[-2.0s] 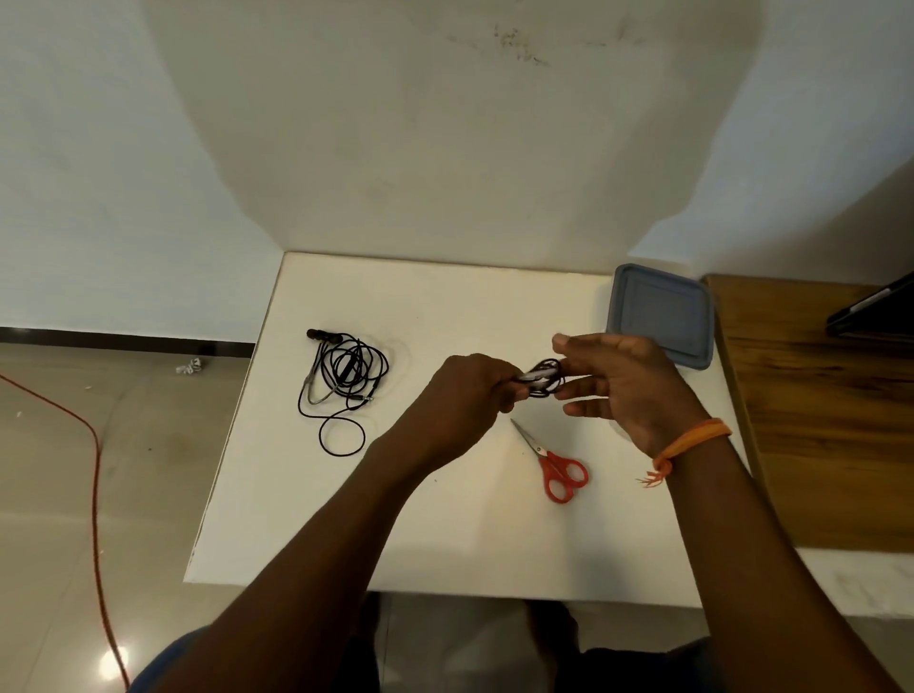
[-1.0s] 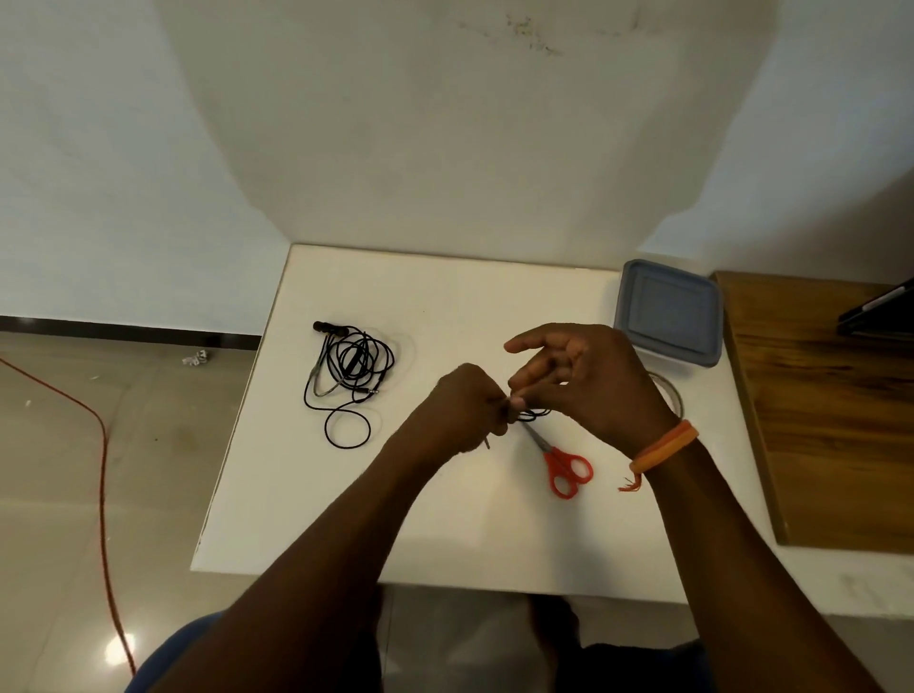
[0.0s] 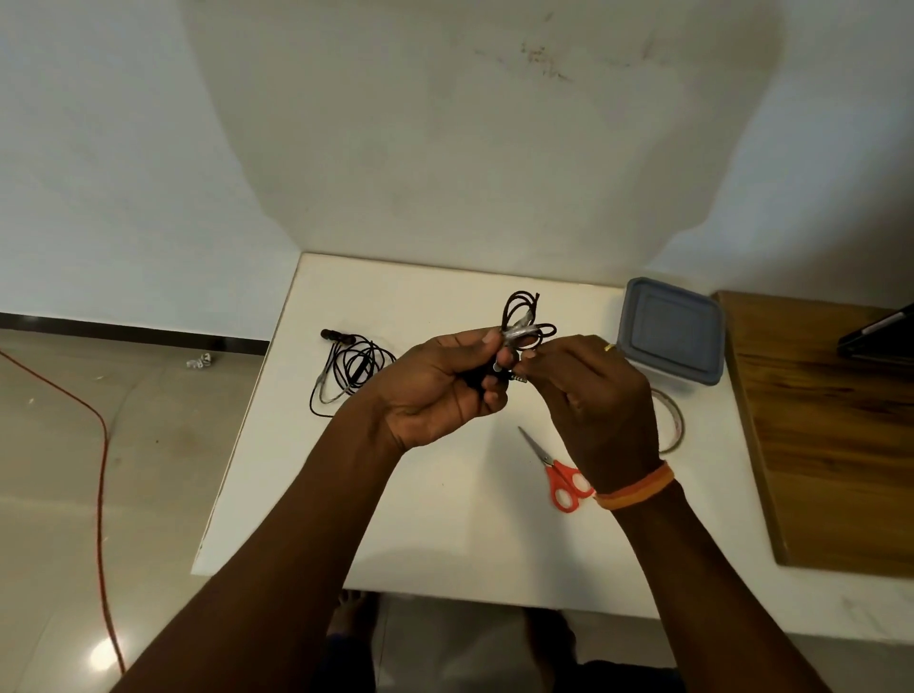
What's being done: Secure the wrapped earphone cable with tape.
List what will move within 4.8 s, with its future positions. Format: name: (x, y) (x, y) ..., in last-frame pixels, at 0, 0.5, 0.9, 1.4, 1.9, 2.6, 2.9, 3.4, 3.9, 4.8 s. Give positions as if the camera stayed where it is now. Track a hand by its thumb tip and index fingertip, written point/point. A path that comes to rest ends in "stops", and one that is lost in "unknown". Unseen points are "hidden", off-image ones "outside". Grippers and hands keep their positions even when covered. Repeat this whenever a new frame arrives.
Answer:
bundled black earphones: (511, 340) (511, 335) (518, 334) (535, 350) (533, 349) (557, 332) (528, 336) (523, 345) (524, 358) (502, 366)
left hand: (503, 342)/(522, 348) (504, 337)/(529, 326) (506, 334)/(533, 314) (527, 355)/(560, 338) (530, 356)/(536, 360) (539, 344)/(543, 325) (517, 339)/(525, 349) (510, 341)/(532, 349) (519, 344)/(542, 374) (511, 351)/(524, 380)
right hand: (533, 362)/(533, 356) (526, 347)/(527, 328) (529, 357)/(529, 334) (529, 356)/(562, 314) (530, 356)/(540, 321) (555, 339)/(566, 315) (532, 345)/(561, 305) (529, 340)/(595, 278) (526, 352)/(543, 307) (522, 344)/(495, 355)

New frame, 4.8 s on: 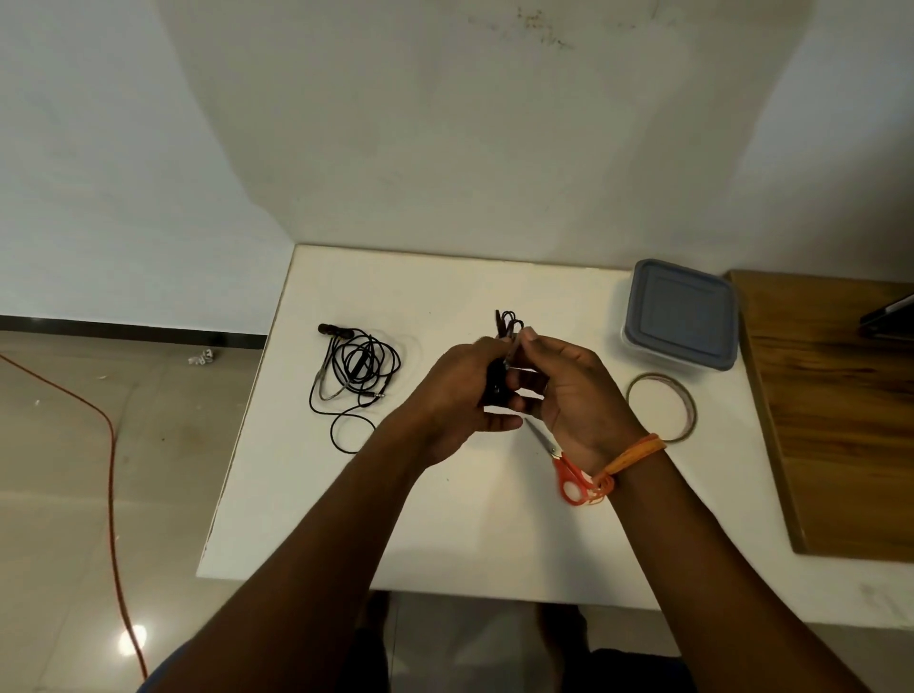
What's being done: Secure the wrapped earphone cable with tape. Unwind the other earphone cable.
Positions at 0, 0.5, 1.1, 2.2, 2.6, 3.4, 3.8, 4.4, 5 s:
bundled black earphones: (503, 357) (472, 350) (441, 323) (438, 336) stops
loose black earphones: (357, 370) (357, 370) (357, 370) (495, 518) (437, 455) (485, 416) (503, 426) (513, 385) (504, 409)
left hand: (512, 340)/(526, 371) (478, 368)/(486, 362) (425, 322)/(417, 283) (509, 494)/(503, 467) (455, 436)/(443, 419) (521, 383)/(503, 348) (513, 407)/(522, 419) (493, 383)/(502, 399) (507, 414)/(514, 408)
right hand: (523, 333)/(496, 345) (494, 366)/(476, 364) (488, 367)/(485, 374) (535, 495)/(534, 489) (587, 434)/(574, 419) (606, 347)/(570, 350) (687, 326)/(676, 316) (628, 338)/(604, 334) (530, 389)/(508, 382)

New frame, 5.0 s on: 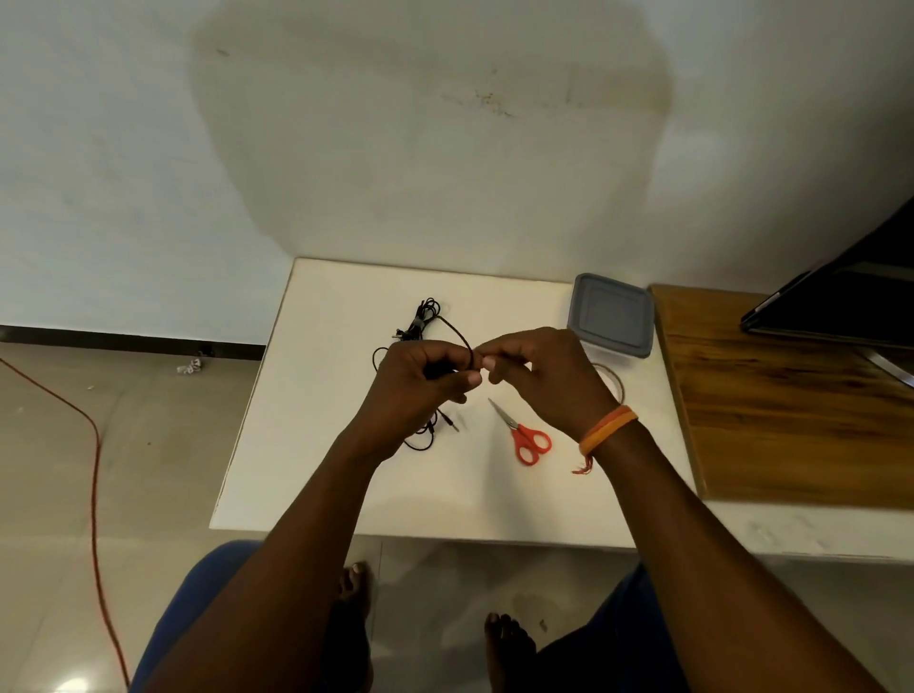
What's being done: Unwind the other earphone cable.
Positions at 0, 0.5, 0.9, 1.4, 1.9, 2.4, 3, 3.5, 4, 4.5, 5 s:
loose black earphones: (468, 360) (472, 360) (484, 339) (459, 343) (455, 374) (479, 331) (466, 316) (471, 380) (461, 403) (478, 397) (466, 386)
left hand: (472, 377)/(477, 372) (480, 389)/(504, 358) (482, 360)/(478, 354) (430, 312)/(444, 310) (453, 321)/(472, 320) (461, 347)/(467, 348) (442, 363)/(441, 338) (466, 366)/(448, 338) (451, 353)/(446, 344) (480, 358)/(491, 364) (457, 333)/(470, 340)
right hand: (488, 357)/(473, 352) (474, 350)/(473, 335) (538, 304)/(539, 299) (485, 353)/(486, 337) (481, 342)/(467, 324) (550, 283)/(555, 257) (569, 307)/(562, 287) (473, 350)/(469, 360) (462, 397)/(475, 391) (489, 349)/(507, 357) (508, 331)/(524, 302)

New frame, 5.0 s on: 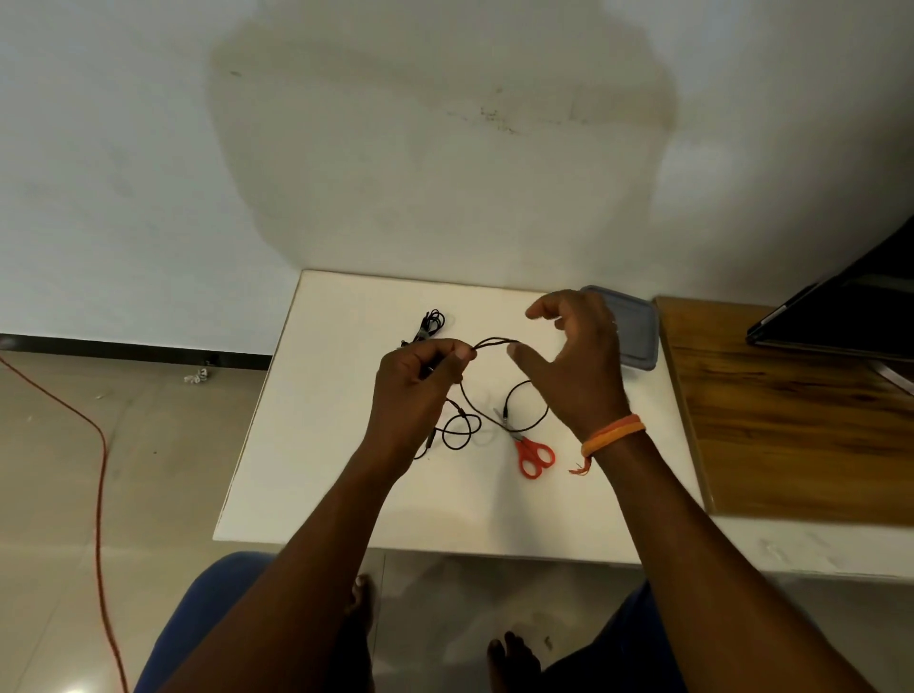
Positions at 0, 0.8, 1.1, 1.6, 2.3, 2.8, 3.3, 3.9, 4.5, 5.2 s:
loose black earphones: (470, 399) (498, 333) (491, 397) (505, 346) (469, 384) (482, 376) (493, 367) (488, 388) (511, 335) (504, 339)
left hand: (462, 346)/(474, 352) (450, 352)/(456, 359) (472, 365)/(483, 369) (455, 382)/(457, 386) (466, 395)/(475, 385) (460, 389)/(469, 352) (457, 367)/(461, 383) (462, 364)/(466, 368) (430, 387)/(431, 394) (397, 403)/(395, 362)
right hand: (512, 344)/(527, 316) (602, 298)/(596, 286) (498, 371)/(476, 324) (603, 302)/(587, 306) (476, 379)/(465, 345) (501, 341)/(493, 345) (555, 340)/(549, 328) (490, 367)/(485, 365) (610, 270)/(589, 296) (561, 295)/(561, 315)

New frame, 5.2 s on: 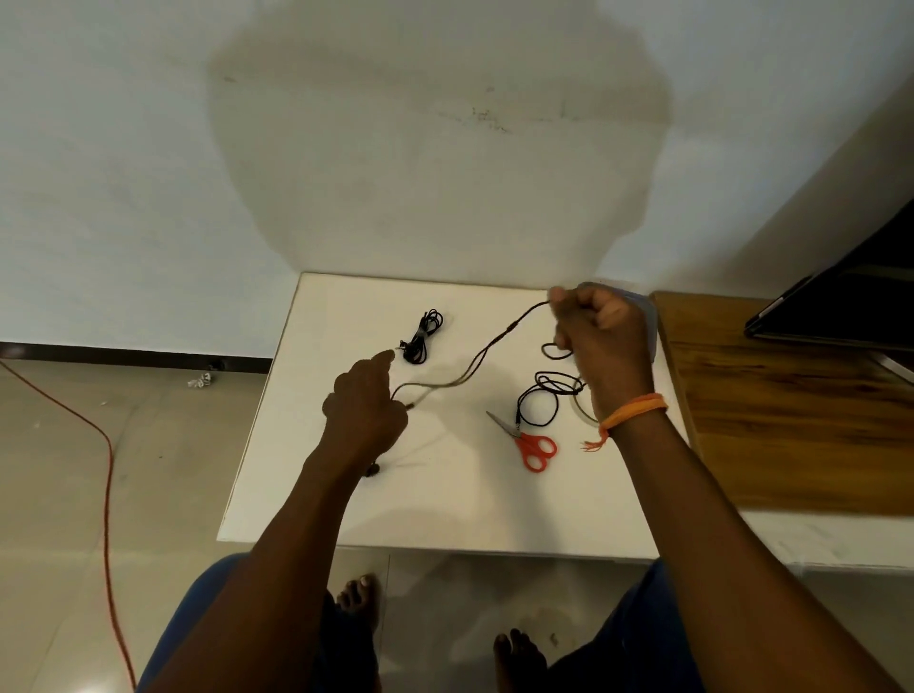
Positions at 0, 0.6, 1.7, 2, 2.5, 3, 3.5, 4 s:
loose black earphones: (501, 336) (459, 340) (465, 396) (469, 376) (479, 347) (475, 360) (475, 343) (492, 333)
left hand: (396, 402)/(394, 361) (411, 339)/(427, 329) (432, 335)/(443, 322) (436, 348)/(446, 336) (434, 340)/(455, 337) (466, 362)/(448, 358) (464, 350)/(466, 347) (409, 351)/(409, 351)
right hand: (556, 290)/(557, 310) (491, 359)/(500, 371) (465, 443)/(494, 477) (477, 388)/(460, 402) (492, 354)/(496, 366) (497, 348)/(487, 349) (503, 366)/(510, 368) (589, 312)/(602, 327)

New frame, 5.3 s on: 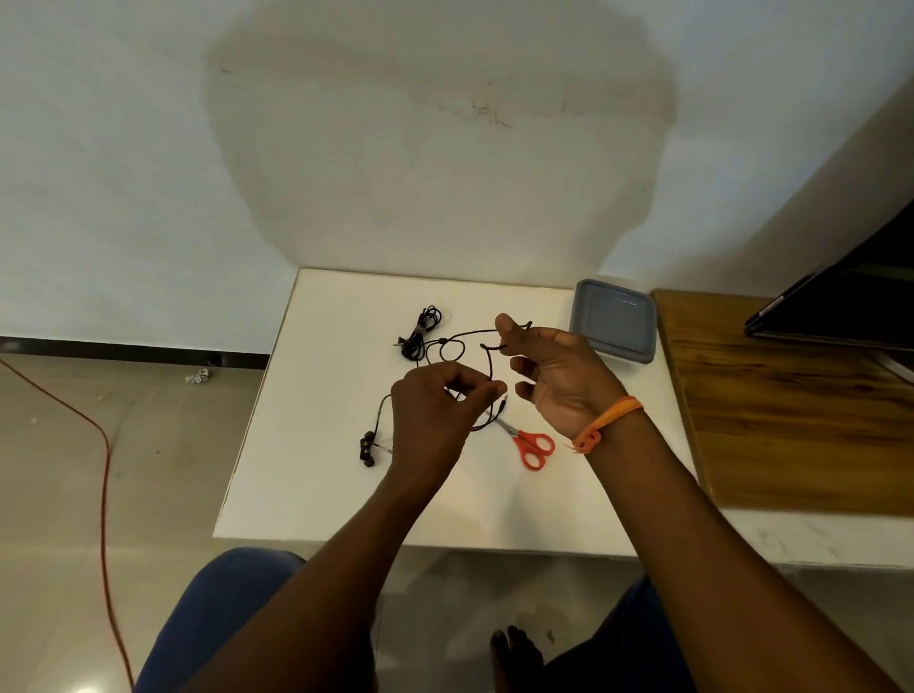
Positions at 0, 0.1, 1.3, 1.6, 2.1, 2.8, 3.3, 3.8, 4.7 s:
loose black earphones: (454, 351) (457, 357) (499, 339) (507, 380) (490, 374) (462, 391) (472, 399) (497, 381) (476, 399)
left hand: (500, 381)/(493, 390) (473, 369)/(464, 381) (373, 340)/(381, 351) (430, 349)/(436, 361) (394, 329)/(405, 339) (455, 341)/(471, 341) (465, 353)/(470, 360) (459, 382)/(468, 395) (519, 421)/(531, 442)
right hand: (497, 323)/(499, 344) (510, 315)/(508, 337) (708, 266)/(685, 297) (576, 295)/(577, 321) (576, 298)/(575, 322) (542, 330)/(563, 326) (515, 319)/(494, 319) (627, 286)/(607, 290) (472, 368)/(471, 366)

